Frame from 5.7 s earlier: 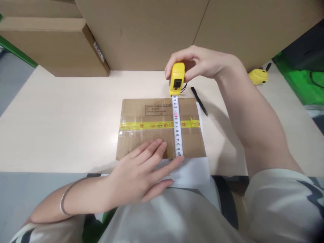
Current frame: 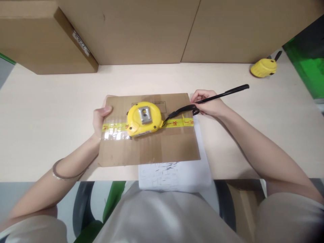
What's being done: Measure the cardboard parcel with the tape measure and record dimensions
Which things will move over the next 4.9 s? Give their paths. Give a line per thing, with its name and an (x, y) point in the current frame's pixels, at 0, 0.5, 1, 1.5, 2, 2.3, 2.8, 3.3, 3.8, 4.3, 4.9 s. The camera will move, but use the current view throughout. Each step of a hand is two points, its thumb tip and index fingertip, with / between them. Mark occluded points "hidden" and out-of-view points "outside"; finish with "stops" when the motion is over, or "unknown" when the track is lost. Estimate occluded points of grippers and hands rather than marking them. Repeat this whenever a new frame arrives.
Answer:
yellow tape measure with metal clip: (144, 119) (144, 119) (144, 119) (144, 119) (144, 119) (144, 119) (144, 119) (144, 119) (144, 119) (144, 119) (109, 117)
black pen: (222, 95) (223, 95) (224, 96) (225, 97) (227, 95) (231, 96) (229, 94) (229, 94) (206, 85) (191, 103) (191, 103)
left hand: (111, 105)/(114, 104) (112, 105)/(114, 104) (112, 105)/(114, 106) (112, 106)/(116, 105) (111, 106)/(115, 105) (112, 105)/(116, 105) (112, 105)/(113, 107) (111, 105)/(115, 107) (111, 106)/(118, 103) (91, 106)/(119, 110) (87, 105)/(112, 106)
right hand: (187, 108)/(194, 104) (187, 107)/(196, 105) (188, 107)/(196, 105) (188, 108)/(197, 106) (191, 107)/(198, 105) (189, 105)/(200, 104) (188, 106)/(199, 105) (188, 106)/(199, 105) (193, 95)/(210, 104) (185, 78)/(182, 88) (106, 140)/(84, 108)

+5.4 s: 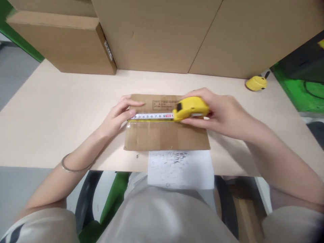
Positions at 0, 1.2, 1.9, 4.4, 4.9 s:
small cardboard parcel with yellow tape: (168, 122) (169, 122) (169, 122) (182, 114) (181, 116)
yellow tape measure with metal clip: (191, 109) (185, 107) hidden hidden (192, 85)
left hand: (135, 112)/(139, 106) (138, 122)/(144, 103) (177, 169)/(186, 152) (139, 148)/(137, 106) (138, 147)/(125, 83)
right hand: (182, 122)/(181, 101) (182, 122)/(172, 108) unknown

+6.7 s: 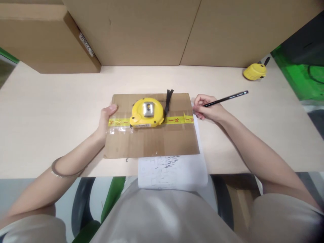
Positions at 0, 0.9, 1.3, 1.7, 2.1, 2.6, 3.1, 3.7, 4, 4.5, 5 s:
small cardboard parcel with yellow tape: (151, 124) (152, 124) (153, 124) (152, 124) (152, 124) (152, 124) (152, 124) (153, 123) (156, 122) (160, 122) (161, 125)
yellow tape measure with metal clip: (147, 113) (147, 113) (147, 113) (147, 113) (147, 113) (147, 113) (147, 113) (147, 113) (147, 113) (156, 112) (131, 102)
black pen: (224, 99) (221, 100) (222, 100) (221, 101) (222, 99) (224, 98) (224, 98) (223, 92) (199, 96) (196, 94) (192, 90)
left hand: (115, 105)/(132, 104) (117, 104)/(130, 101) (118, 104)/(132, 105) (117, 104)/(132, 105) (118, 104)/(131, 105) (118, 105)/(128, 102) (117, 104)/(127, 102) (121, 103)/(136, 103) (121, 103)/(135, 99) (120, 100)/(126, 91) (97, 95)/(129, 97)
right hand: (188, 107)/(198, 107) (184, 113)/(196, 110) (185, 112)/(197, 110) (187, 111)/(197, 109) (186, 111)/(197, 110) (187, 110)/(199, 109) (187, 110)/(199, 109) (190, 107)/(204, 109) (195, 109)/(207, 113) (154, 112)/(154, 100) (122, 116)/(113, 85)

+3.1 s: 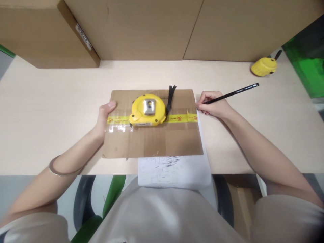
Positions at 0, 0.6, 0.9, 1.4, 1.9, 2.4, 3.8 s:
small cardboard parcel with yellow tape: (152, 122) (154, 121) (157, 120) (161, 120) (162, 123) (163, 118) (156, 122)
yellow tape measure with metal clip: (148, 109) (148, 109) (148, 109) (157, 109) (130, 99) (221, 98) (186, 151)
black pen: (230, 95) (228, 88) (203, 93) (200, 90) (195, 86) stops
left hand: (116, 101)/(127, 99) (120, 100)/(136, 99) (120, 100)/(135, 95) (119, 97)/(125, 87) (94, 91)/(129, 93) (124, 108)/(131, 99) (162, 176)/(163, 155)
right hand: (190, 107)/(202, 106) (192, 104)/(207, 106) (198, 106)/(210, 111) (155, 110)/(155, 97) (120, 114)/(110, 80) (206, 113)/(202, 93) (190, 156)/(174, 158)

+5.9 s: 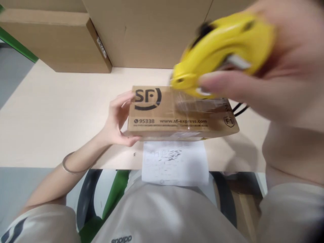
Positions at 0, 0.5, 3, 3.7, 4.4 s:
small cardboard parcel with yellow tape: (181, 112) (181, 114) (169, 123) (157, 123) (158, 125)
yellow tape measure with metal clip: (205, 96) (175, 81) (159, 108) stops
black pen: (198, 90) (198, 90) (198, 90) (228, 93) (226, 99)
left hand: (143, 142)/(134, 96) (138, 147)/(114, 87) (137, 102)/(142, 105) (130, 99)/(129, 101) (130, 101)/(135, 97)

